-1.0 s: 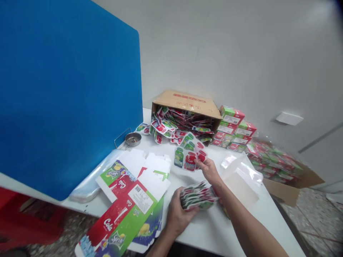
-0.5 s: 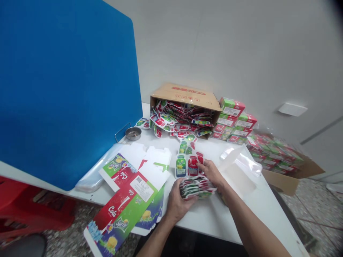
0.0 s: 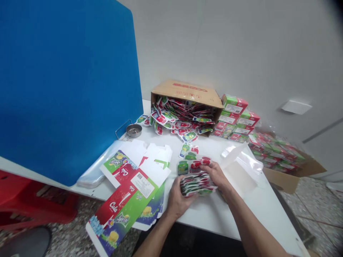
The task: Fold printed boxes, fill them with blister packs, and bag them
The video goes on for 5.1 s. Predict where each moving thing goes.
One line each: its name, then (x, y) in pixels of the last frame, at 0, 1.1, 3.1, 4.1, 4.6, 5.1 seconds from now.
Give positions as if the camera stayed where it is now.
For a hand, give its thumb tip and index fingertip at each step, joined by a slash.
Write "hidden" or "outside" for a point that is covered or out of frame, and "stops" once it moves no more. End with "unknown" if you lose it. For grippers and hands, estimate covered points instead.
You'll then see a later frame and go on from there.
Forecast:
stack of red and green blister packs: (197, 184) (197, 182) (197, 185) (246, 177) (232, 174) (229, 185)
printed Cola and Sprite box: (237, 178) (237, 178) (237, 178) (227, 186) (221, 191) (230, 200)
right hand: (200, 166)/(196, 164) (210, 161)/(196, 168) (216, 170)/(198, 175) unknown

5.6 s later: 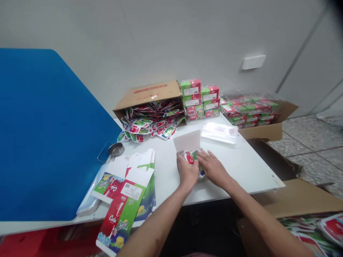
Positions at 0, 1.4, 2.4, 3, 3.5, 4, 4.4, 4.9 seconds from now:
left hand: (198, 162)/(187, 151) (184, 168)/(173, 159) (186, 169)/(178, 158) (175, 161)/(179, 156) (180, 158)/(180, 155) (178, 160)/(182, 157) (180, 159)/(180, 157) (182, 160)/(183, 156)
right hand: (203, 164)/(194, 158) (205, 161)/(209, 151) (201, 163)/(200, 153) (183, 165)/(180, 159) (186, 169)/(182, 158) (186, 169)/(179, 162) (186, 170)/(179, 162) (188, 168)/(182, 157)

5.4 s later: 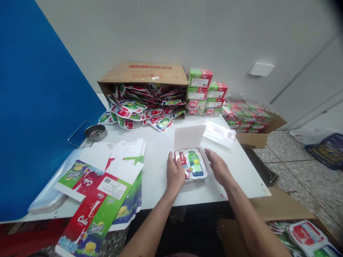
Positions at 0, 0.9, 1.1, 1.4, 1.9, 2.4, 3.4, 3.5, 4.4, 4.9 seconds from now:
printed Cola and Sprite box: (191, 166) (193, 164) (192, 165) (192, 166) (192, 168) (192, 170) (191, 169) (192, 170) (192, 169) (183, 159)
right hand: (213, 150)/(206, 148) (199, 151)/(197, 149) (200, 152)/(197, 148) (199, 154)/(198, 148) (206, 155)/(204, 159) (203, 166)/(197, 164) (202, 188)/(196, 181) (201, 188)/(196, 181) (202, 191)/(197, 181) (195, 176)/(190, 169)

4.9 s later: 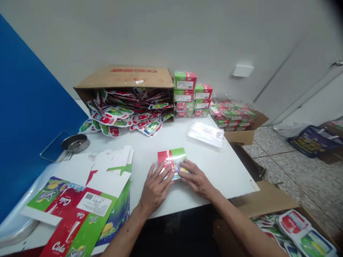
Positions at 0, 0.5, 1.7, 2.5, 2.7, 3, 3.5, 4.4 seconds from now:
printed Cola and Sprite box: (173, 164) (174, 164) (172, 156) stops
left hand: (171, 182)/(176, 173) (170, 179)/(175, 170) (169, 148)/(170, 149) (166, 145)/(166, 148) (166, 145)/(166, 148) (166, 145)/(166, 148) (164, 145)/(165, 149) (162, 147)/(163, 151)
right hand: (186, 181)/(180, 175) (210, 145)/(212, 138) (179, 147)/(180, 147) (207, 144)/(205, 143) (205, 145)/(204, 145) (205, 145)/(205, 145) (193, 155)/(192, 150) (187, 155)/(184, 151)

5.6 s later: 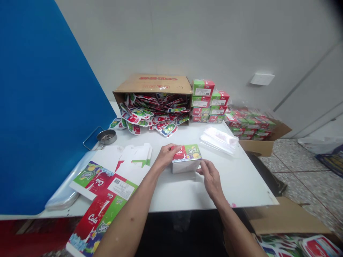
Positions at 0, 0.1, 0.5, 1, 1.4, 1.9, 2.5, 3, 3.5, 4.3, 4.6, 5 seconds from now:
clear plastic bag: hidden hidden hidden hidden hidden hidden hidden (219, 136) (236, 115) (230, 191) (206, 232) (175, 182)
left hand: (181, 146)/(181, 149) (181, 146)/(181, 150) (181, 146)/(180, 150) (181, 146)/(180, 150) (181, 145)/(180, 149) (165, 162)/(164, 155) (169, 168)/(168, 161) (175, 168)/(174, 165) (186, 173)/(184, 169) (212, 175)/(207, 174) (217, 177)/(210, 173) (157, 152)/(181, 153)
right hand: (203, 162)/(199, 162) (203, 162)/(199, 162) (203, 162)/(200, 162) (204, 162)/(200, 164) (203, 163)/(199, 162) (215, 152)/(209, 149) (222, 140)/(225, 136) (215, 144)/(213, 145) (246, 109)/(243, 115) (260, 204)/(256, 206) (238, 182)/(227, 163) (211, 180)/(210, 184)

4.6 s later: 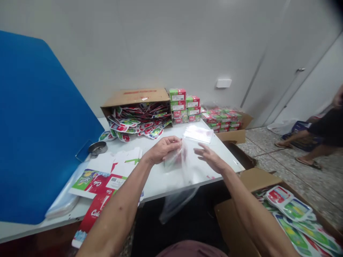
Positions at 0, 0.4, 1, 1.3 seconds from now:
clear plastic bag: (179, 178) (158, 158) (176, 154) (177, 160)
left hand: (181, 144)/(180, 146) (141, 135)/(160, 138) (161, 159)/(163, 160) (162, 160)/(164, 160)
right hand: (203, 152)/(199, 144) (184, 153)/(186, 158) (191, 140)/(188, 146) (188, 158)/(187, 164)

